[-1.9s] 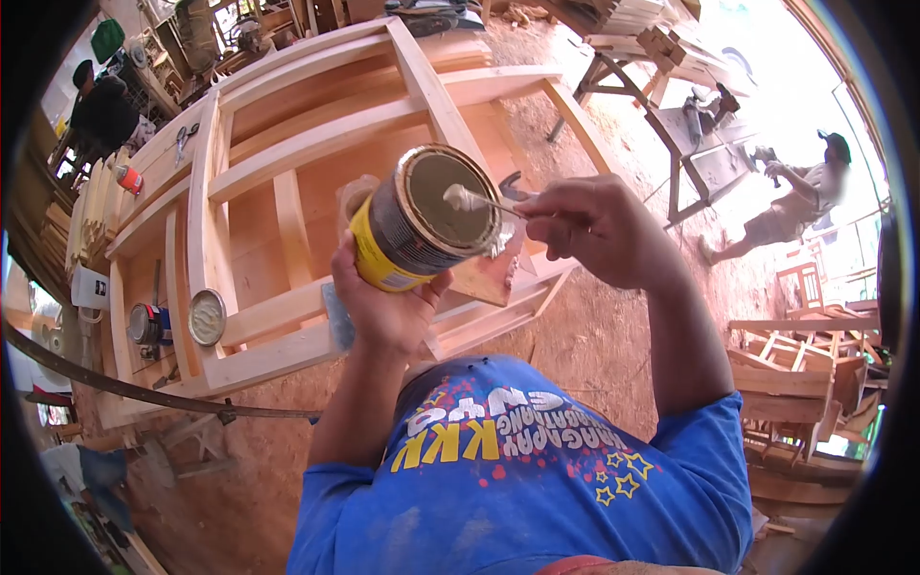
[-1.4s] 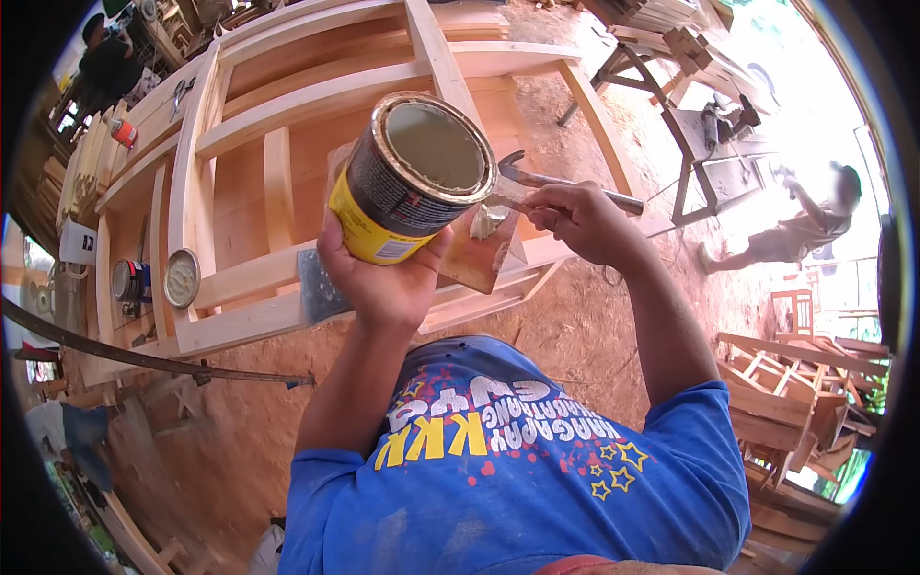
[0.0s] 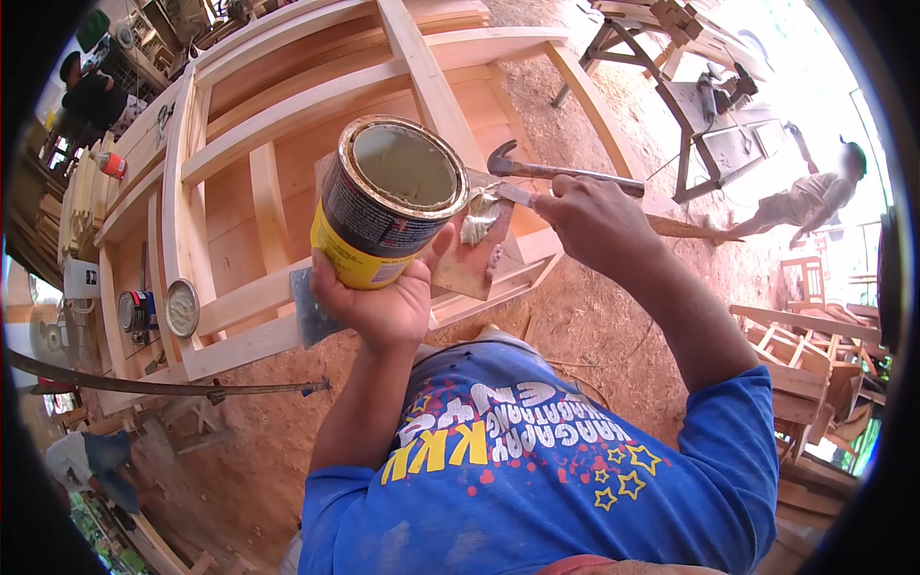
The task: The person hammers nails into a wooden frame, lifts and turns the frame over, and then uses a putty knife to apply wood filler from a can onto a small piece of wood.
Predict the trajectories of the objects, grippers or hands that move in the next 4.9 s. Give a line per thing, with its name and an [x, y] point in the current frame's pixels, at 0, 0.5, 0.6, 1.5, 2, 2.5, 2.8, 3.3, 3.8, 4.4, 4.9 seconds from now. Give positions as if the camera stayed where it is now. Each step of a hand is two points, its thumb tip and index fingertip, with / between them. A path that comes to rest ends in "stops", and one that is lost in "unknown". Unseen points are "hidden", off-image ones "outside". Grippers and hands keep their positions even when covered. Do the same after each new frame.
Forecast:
yellow and black filler can: [385, 204] [398, 201] [398, 201] [409, 200] [422, 208] [351, 313] [254, 459] [197, 462] [193, 443] [265, 452] [349, 485]
flat pointed wooden stick: [526, 198] [530, 216] [529, 220] [518, 206] [529, 212] [622, 232] [466, 306] [152, 304] [119, 415] [275, 470] [373, 491]
metal can lid with cream residue: [183, 308] [183, 308] [183, 308] [183, 308] [183, 308] [183, 308] [183, 308] [174, 313] [145, 423] [256, 470] [349, 497]
left hand: [312, 250]/[349, 190] [316, 252]/[348, 192] [316, 250]/[351, 193] [317, 248]/[349, 187] [322, 253]/[356, 189] [282, 330]/[352, 257] [254, 440]/[272, 388] [189, 467]/[193, 434] [191, 447]/[204, 418] [234, 437]/[289, 415] [291, 448]/[358, 433]
right hand: [564, 214]/[551, 209] [558, 241]/[541, 224] [555, 245]/[539, 228] [520, 228]/[519, 211] [540, 235]/[534, 219] [591, 241]/[584, 223] [432, 369]/[419, 304] [174, 347]/[160, 282] [154, 467]/[122, 401] [302, 518]/[256, 455] [375, 547]/[340, 468]

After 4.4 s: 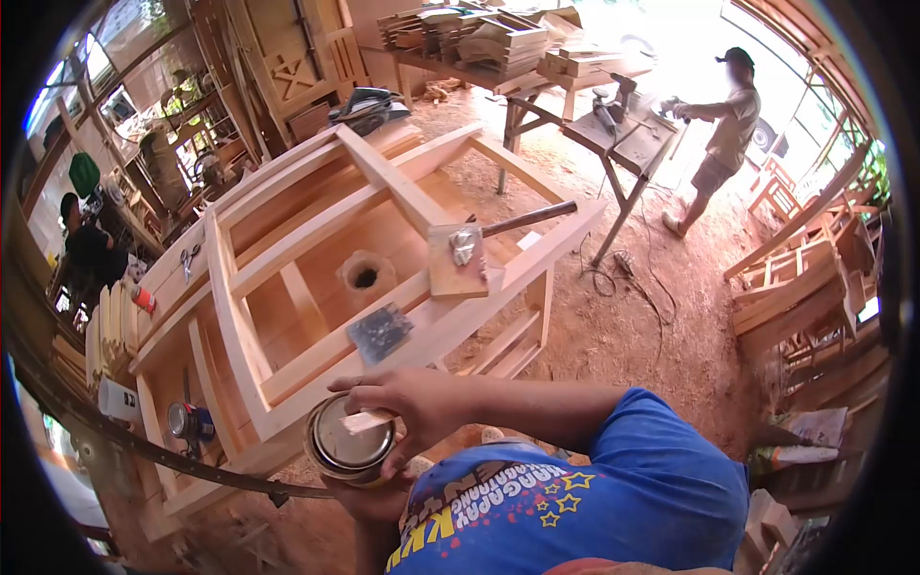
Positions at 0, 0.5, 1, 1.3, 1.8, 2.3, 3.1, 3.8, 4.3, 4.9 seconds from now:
yellow and black filler can: [352, 443] [426, 426] [326, 437] [279, 433] [251, 422] [245, 417] [207, 363] [214, 351] [219, 343] [219, 343]
flat pointed wooden stick: [368, 421] [450, 392] [301, 422] [234, 412] [206, 398] [204, 400] [212, 345] [480, 380] [423, 334] [328, 355]
metal can lid with cream residue: [349, 433] [431, 409] [319, 426] [257, 416] [225, 405] [227, 411] [191, 351] [203, 342] [212, 335] [212, 335]
left hand: [316, 463]/[365, 429] [375, 433]/[428, 404] [263, 446]/[306, 429] [221, 445]/[254, 429] [199, 435]/[234, 412] [242, 451]/[207, 401] [214, 353]/[192, 340] [303, 287]/[284, 273] [217, 398]/[208, 391] [174, 436]/[163, 435]
right hand: [396, 475]/[350, 409] [468, 460]/[422, 383] [332, 489]/[265, 389] [258, 484]/[218, 387] [201, 454]/[212, 370] [217, 451]/[187, 379] [221, 362]/[241, 362] [470, 417]/[487, 412] [433, 360]/[434, 349] [339, 368]/[333, 362]

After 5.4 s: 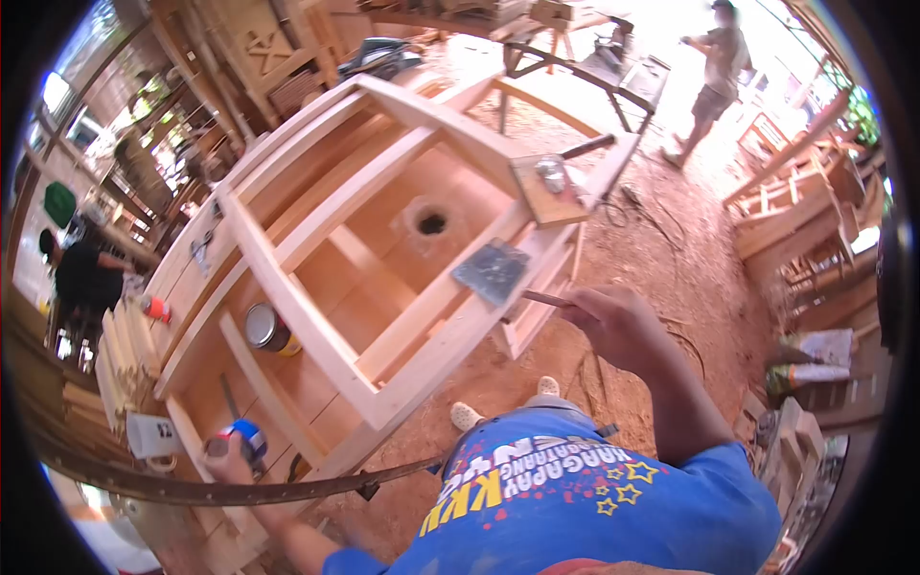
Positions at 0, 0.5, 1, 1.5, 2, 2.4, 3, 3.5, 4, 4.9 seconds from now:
flat pointed wooden stick: [548, 299] [587, 254] [653, 260] [640, 246] [557, 213] [521, 192] [379, 254] [382, 292] [438, 206] [646, 302]
blue and black filler can: [239, 446] outside [432, 396] [398, 300] [405, 294] [403, 294] [403, 294] [401, 292] [420, 257] [557, 353]
metal can lid with reddish residue: [218, 450] outside [411, 417] [382, 276] [395, 269] [362, 272] [333, 389] [364, 393] stops
left hand: [234, 434]/[205, 440] outside [476, 404]/[387, 384] [417, 287]/[370, 250] [422, 277]/[373, 248] [400, 263]/[351, 251] [278, 396]/[294, 352] [320, 401]/[302, 399] [390, 354]/[441, 314] [559, 355]/[521, 306]
right hand: [566, 317]/[570, 308] [605, 264]/[603, 255] [664, 270]/[656, 266] [646, 255]/[643, 257] [569, 225]/[560, 219] [540, 203]/[536, 192] [411, 255]/[393, 235] [417, 331]/[341, 255] [424, 315]/[381, 168] [680, 293]/[667, 287]

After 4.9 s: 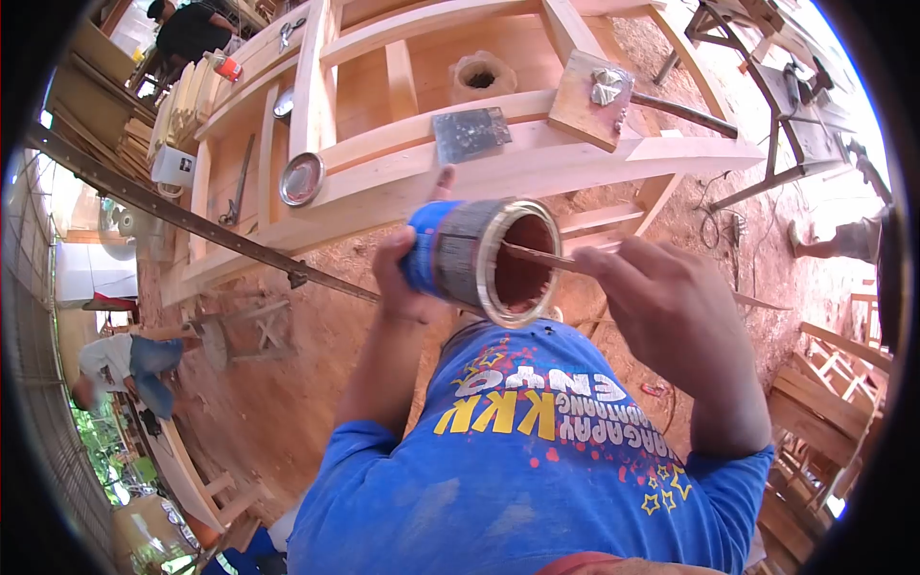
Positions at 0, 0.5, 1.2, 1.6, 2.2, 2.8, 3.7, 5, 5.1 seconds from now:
flat pointed wooden stick: [553, 260] hidden hidden hidden [551, 258] [682, 385] [720, 144] [601, 60] [595, 65]
blue and black filler can: [482, 259] [486, 256] [474, 264] [460, 275] [463, 238] [562, 222] [546, 241] [578, 222] [579, 221]
left hand: [405, 229]/[450, 173] [377, 235]/[429, 188] [360, 237]/[417, 184] [373, 230]/[436, 187] [383, 186]/[452, 171] [576, 217]/[615, 254] [510, 184]/[562, 212] [514, 148]/[572, 113] [513, 146]/[571, 112]
right hand: [612, 296]/[600, 271] [502, 283]/[489, 275] [469, 311]/[441, 293] [461, 317]/[429, 294] [583, 288]/[564, 252] [671, 421]/[678, 394] [748, 183]/[744, 159] [614, 55]/[600, 55] [613, 56]/[599, 55]

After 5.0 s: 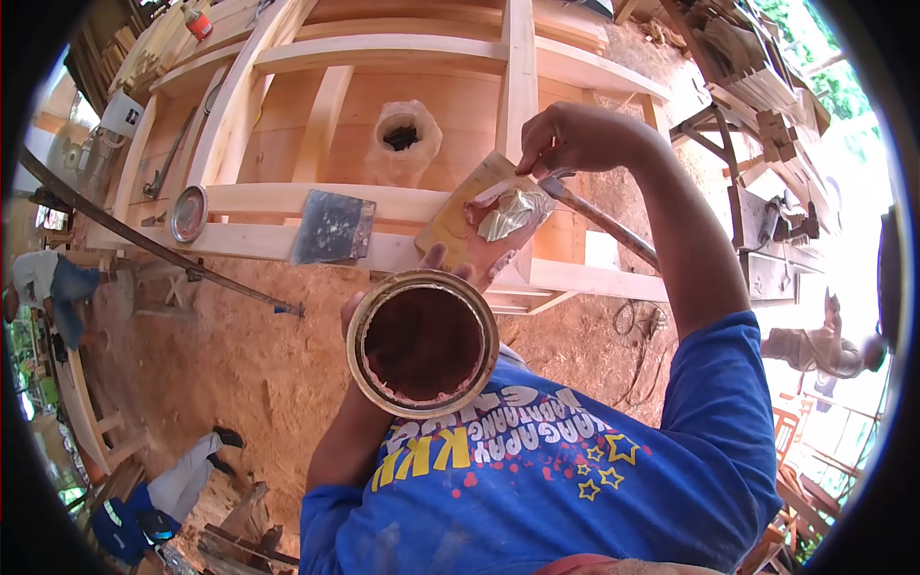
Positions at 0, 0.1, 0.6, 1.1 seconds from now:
right hand: [540, 176]/[523, 170] [540, 176]/[522, 169] [545, 167]/[536, 162] [564, 164]/[557, 164]

